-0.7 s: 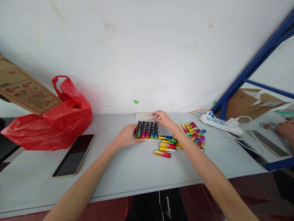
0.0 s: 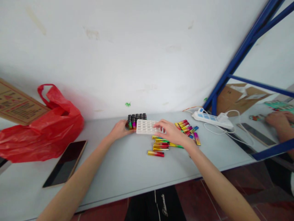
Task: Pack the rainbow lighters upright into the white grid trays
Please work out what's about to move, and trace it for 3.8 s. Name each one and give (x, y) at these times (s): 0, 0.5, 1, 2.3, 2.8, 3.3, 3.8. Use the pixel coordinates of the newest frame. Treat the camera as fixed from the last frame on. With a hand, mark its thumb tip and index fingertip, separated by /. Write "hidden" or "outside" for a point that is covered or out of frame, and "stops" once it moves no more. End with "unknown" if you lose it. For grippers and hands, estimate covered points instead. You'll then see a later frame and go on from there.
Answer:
white grid tray full of lighters: (137, 120) (145, 120) stops
white grid tray: (147, 127) (141, 140) (143, 139) (146, 135) (145, 136) (144, 136) (143, 137)
blue and gold lighter: (144, 126) (153, 122) stops
green and gold lighter: hidden hidden (177, 133) (156, 127) (152, 130) (144, 130) (140, 132)
left hand: (136, 130)/(130, 127) (141, 128)/(136, 123) (136, 147)/(133, 137) (142, 145)/(138, 135) stops
right hand: (155, 134)/(153, 128) (150, 140)/(149, 134) (178, 135)/(175, 132) (148, 123)/(154, 132) (145, 128)/(150, 135) (141, 130)/(142, 133) (139, 132)/(139, 132)

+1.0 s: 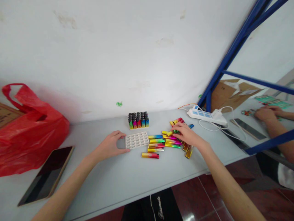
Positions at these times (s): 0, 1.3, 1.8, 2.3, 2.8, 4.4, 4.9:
green and gold lighter: (173, 132) (149, 127) (144, 131) (135, 131) (133, 133) (131, 131) (131, 131)
red and gold lighter: (150, 156) (150, 156) (150, 156) (150, 156) (150, 156) (134, 130) (138, 135)
left hand: (130, 150)/(126, 139) (136, 147)/(132, 137) stops
right hand: (174, 135)/(171, 131) (141, 124)/(149, 133) (138, 130)/(144, 137) (133, 133)/(136, 135) (132, 133)/(133, 133) (132, 122)/(135, 133) (135, 126)/(140, 140)

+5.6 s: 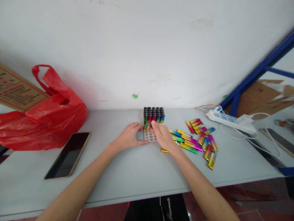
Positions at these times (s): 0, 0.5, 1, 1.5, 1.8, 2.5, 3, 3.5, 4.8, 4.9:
silver and gold lighter: (165, 150) (165, 150) (165, 150) (165, 150) (169, 151) (166, 118) (158, 128) (159, 128) (150, 130) (150, 129)
right hand: (152, 121)/(148, 132) (148, 125)/(149, 127) (145, 128)/(147, 127) (169, 135)/(168, 138) (176, 154)/(173, 152) (160, 113)/(160, 119) (157, 123)/(160, 134) (158, 121)/(160, 134) (146, 129)/(151, 132) (145, 129)/(150, 131)

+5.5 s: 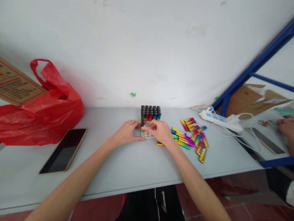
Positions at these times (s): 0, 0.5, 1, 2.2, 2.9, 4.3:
red and gold lighter: (160, 144) (163, 144) (173, 130) (157, 127) (147, 129) (144, 130)
silver and gold lighter: (179, 131) (179, 131) (179, 131) (179, 131) (179, 131) (168, 124)
right hand: (143, 127)/(149, 128) (168, 148)/(167, 145) (174, 123)/(172, 125) (157, 118)/(156, 132) (146, 125)/(149, 129) (167, 127)/(166, 124)

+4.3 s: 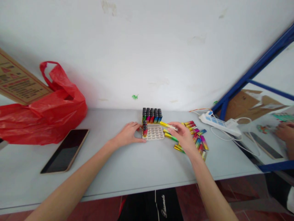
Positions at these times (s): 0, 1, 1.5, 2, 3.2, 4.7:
silver and gold lighter: (169, 126) (157, 127) (157, 127) (155, 128) (142, 133) (142, 133)
green and gold lighter: (171, 137) (171, 137) (171, 137) (171, 137) (171, 137) (160, 124)
right hand: (168, 129)/(167, 126) (156, 123)/(158, 132) (156, 121)/(158, 132) (151, 124)/(151, 127) (170, 126)/(171, 129) (159, 116)/(159, 131)

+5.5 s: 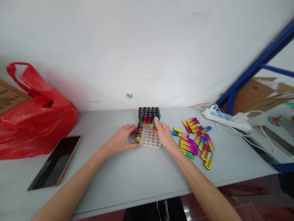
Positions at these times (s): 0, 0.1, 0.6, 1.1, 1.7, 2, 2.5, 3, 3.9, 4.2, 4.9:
green and gold lighter: (155, 126) (153, 125) (146, 127) (144, 128) (144, 128) (144, 128) (144, 128) (144, 128) (144, 128) hidden hidden
blue and gold lighter: (174, 133) (174, 133) (174, 133) (168, 132) (167, 126) (163, 121) (152, 130) (154, 130) (149, 129) (146, 130) (145, 130)
right hand: (155, 117)/(152, 131) (153, 119)/(148, 127) (147, 128)/(145, 124) (165, 128)/(162, 127) (168, 125)/(168, 124) (160, 112)/(160, 118) (144, 127)/(153, 137) (146, 127)/(153, 137) (148, 129)/(151, 134) (145, 132)/(148, 133) (189, 143)/(188, 143)

